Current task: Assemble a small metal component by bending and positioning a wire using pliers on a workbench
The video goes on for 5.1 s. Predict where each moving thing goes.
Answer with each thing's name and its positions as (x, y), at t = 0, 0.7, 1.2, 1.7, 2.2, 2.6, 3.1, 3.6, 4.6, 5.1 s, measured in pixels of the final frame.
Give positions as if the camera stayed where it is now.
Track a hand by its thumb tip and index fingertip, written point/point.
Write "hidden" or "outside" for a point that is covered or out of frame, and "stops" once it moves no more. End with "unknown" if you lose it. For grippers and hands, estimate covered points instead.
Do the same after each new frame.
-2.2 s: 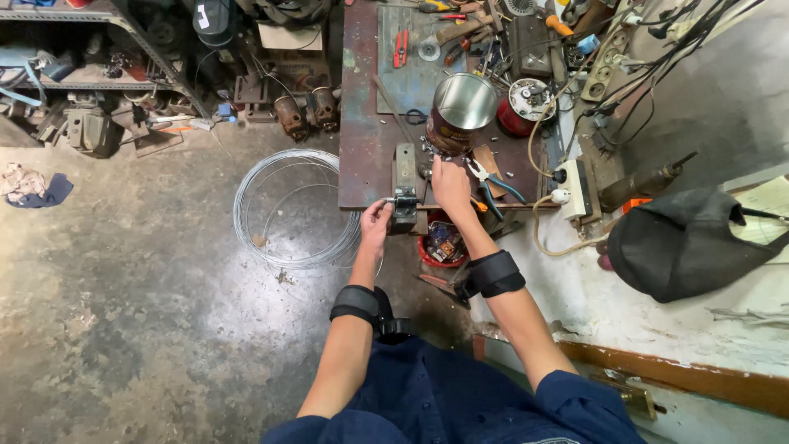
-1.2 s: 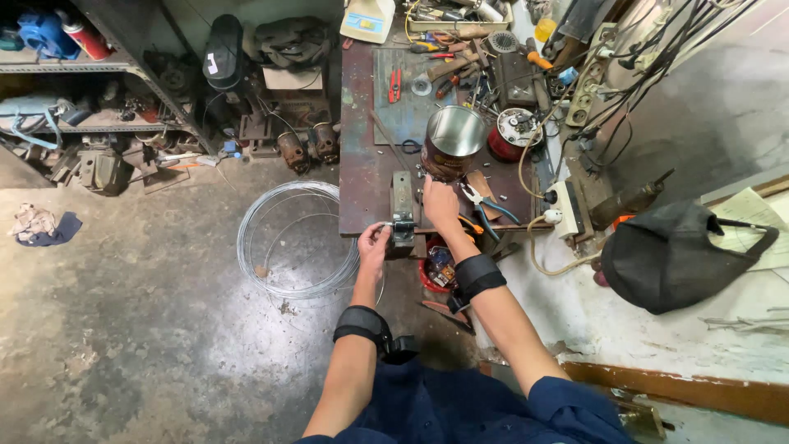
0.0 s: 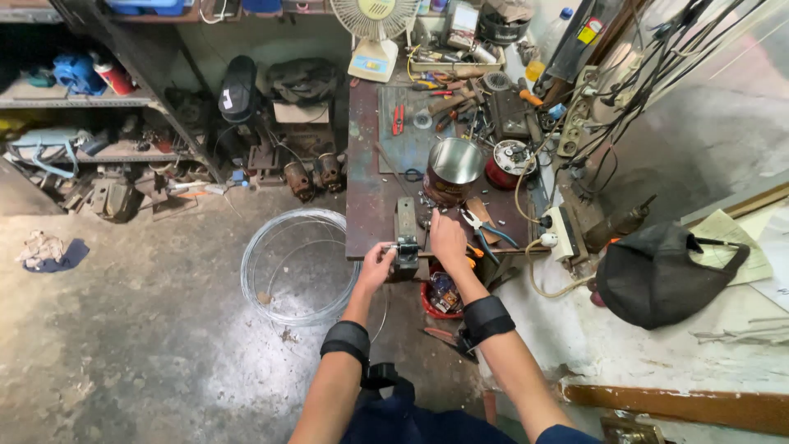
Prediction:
length of silver wire: (385, 314) (386, 318) (386, 328) (390, 328) (386, 326) (387, 329) (391, 333) (391, 336) (396, 331) (396, 329)
metal vise handle: (428, 238) (430, 249) (427, 275) (421, 277) (420, 269) (420, 267) (421, 257) (425, 251) (426, 274) (425, 271)
left hand: (395, 247)/(397, 243) (396, 249)/(394, 249) (393, 258)/(393, 259) (393, 256)/(393, 256) (392, 258)/(390, 255) (392, 259)/(390, 259) stops
right hand: (434, 210)/(438, 226) (435, 228)/(436, 244) (429, 275)/(430, 289) (427, 278)/(427, 287) (422, 260)/(423, 269) (423, 257)/(425, 269) (421, 259)/(425, 254) (429, 223)/(433, 235) (422, 279)/(434, 288) (431, 273)/(428, 269)

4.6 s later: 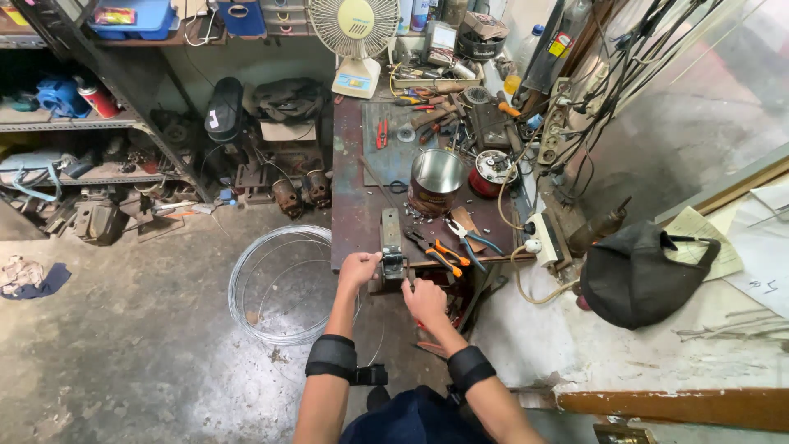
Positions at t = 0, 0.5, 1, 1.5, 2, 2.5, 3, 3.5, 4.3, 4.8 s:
length of silver wire: (382, 333) (382, 331) (381, 334) (383, 331) (380, 334) (381, 331) (372, 262) (340, 270) (356, 254) (350, 273)
metal vise handle: (409, 276) (409, 275) (409, 268) (409, 271) (411, 258) (414, 249) (413, 281) (414, 280) (410, 282) (412, 301)
small dark winding rod: hidden hidden hidden hidden hidden hidden hidden (306, 263) (411, 234) hidden
left hand: (381, 254)/(378, 262) (381, 255)/(379, 264) (380, 255)/(377, 263) (382, 257)/(381, 257) (382, 258)/(382, 260) (382, 257)/(381, 261) (362, 260)/(359, 265) (320, 254)/(311, 252) (412, 232)/(414, 223) (411, 234)/(407, 233)
right hand: (405, 281)/(418, 289) (415, 276)/(412, 273) (410, 257)/(410, 262) (411, 271)/(410, 268) (410, 253)/(409, 253) (421, 236)/(423, 244) (417, 280)/(420, 287) (415, 268)/(417, 273) (413, 275)/(413, 283) (409, 278)/(410, 280)

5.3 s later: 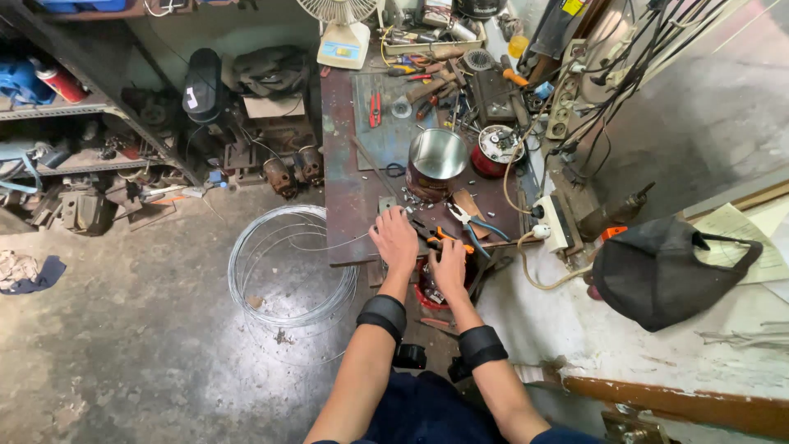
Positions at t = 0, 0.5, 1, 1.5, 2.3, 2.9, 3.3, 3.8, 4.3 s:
orange-handled cutting pliers: (439, 237) (431, 235) (431, 242) (425, 246) stops
length of silver wire: (340, 244) (344, 254) (346, 262) (345, 263) (349, 259) (348, 257) (350, 260) stops
right hand: (431, 251)/(440, 243) (445, 256)/(444, 234) (439, 253)/(434, 249) (434, 264)/(433, 260) (433, 260)/(428, 251) (429, 259)/(424, 251) (430, 254)/(424, 250) (416, 266)/(417, 257) (425, 267)/(425, 253)

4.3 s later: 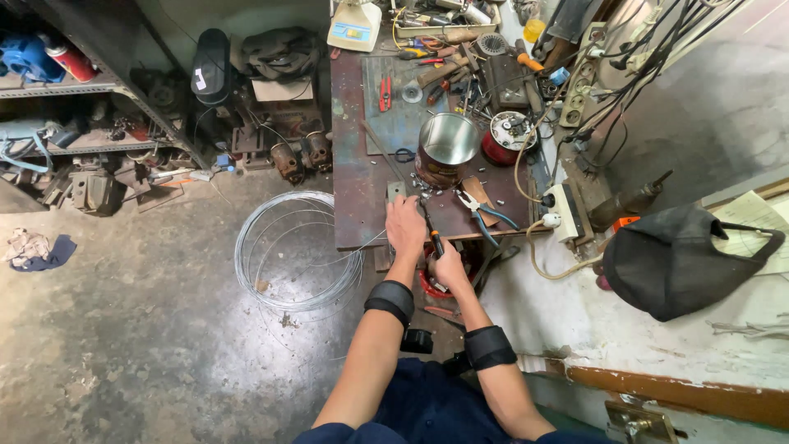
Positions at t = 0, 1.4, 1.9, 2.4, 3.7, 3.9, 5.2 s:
length of silver wire: (356, 252) (356, 246) (357, 243) (358, 243) (343, 200) (340, 198) (337, 174)
left hand: (414, 207)/(415, 197) (415, 208)/(415, 197) (417, 206)/(415, 197) (418, 207)/(418, 200) (390, 186)/(386, 183) (386, 192)/(387, 186) (412, 214)/(411, 205)
right hand: (433, 256)/(433, 242) (439, 246)/(459, 227) (438, 243)/(453, 220) (426, 237)/(433, 212) (418, 242)/(428, 214) stops

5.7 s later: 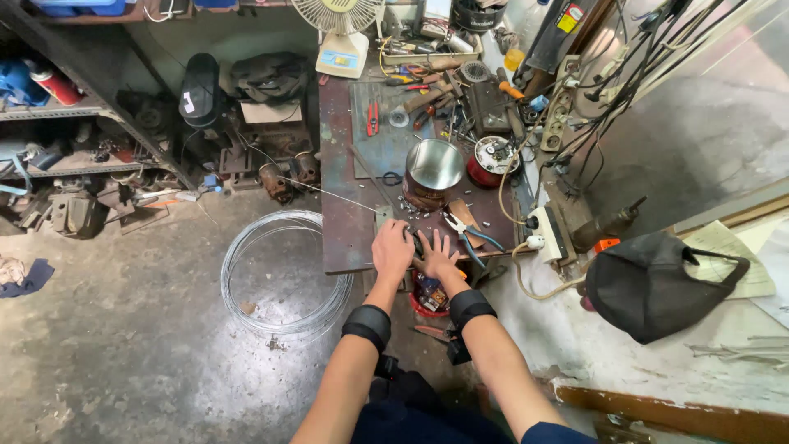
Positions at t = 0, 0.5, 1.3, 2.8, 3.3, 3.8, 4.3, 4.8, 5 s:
left hand: (407, 233)/(406, 225) (407, 227)/(406, 221) (405, 227)/(405, 222) (418, 232)/(420, 224) (417, 234)/(421, 220) (420, 235)/(417, 217) (415, 231)/(412, 221) stops
right hand: (411, 262)/(420, 232) (412, 259)/(421, 229) (409, 236)/(409, 218) (423, 229)/(422, 218) (422, 228)/(428, 221) (420, 234)/(432, 204) (459, 257)/(477, 225) (472, 258)/(481, 223) (469, 254)/(484, 231)

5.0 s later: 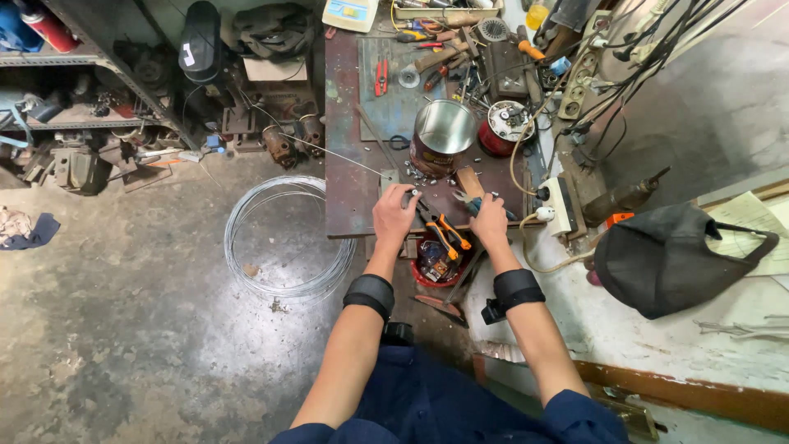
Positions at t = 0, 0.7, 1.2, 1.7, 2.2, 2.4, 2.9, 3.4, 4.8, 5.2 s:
blue-handled combination pliers: (475, 205) (448, 198) (447, 199) (447, 201) (446, 201) (449, 201) (447, 204) (466, 208) (484, 203) (484, 203)
small silver wire spring: (415, 192) (416, 194) (416, 193) (417, 194) (416, 194) (417, 195) (417, 195) (415, 186) (417, 186) (447, 153)
right hand: (471, 222)/(487, 198) (453, 218)/(452, 187) (451, 216)/(453, 188) (446, 217)/(452, 196) (449, 215)/(452, 196) (449, 216)/(451, 193) (441, 220)/(450, 198) (450, 218)/(471, 200) (416, 190)/(418, 183) (444, 156)/(448, 147)

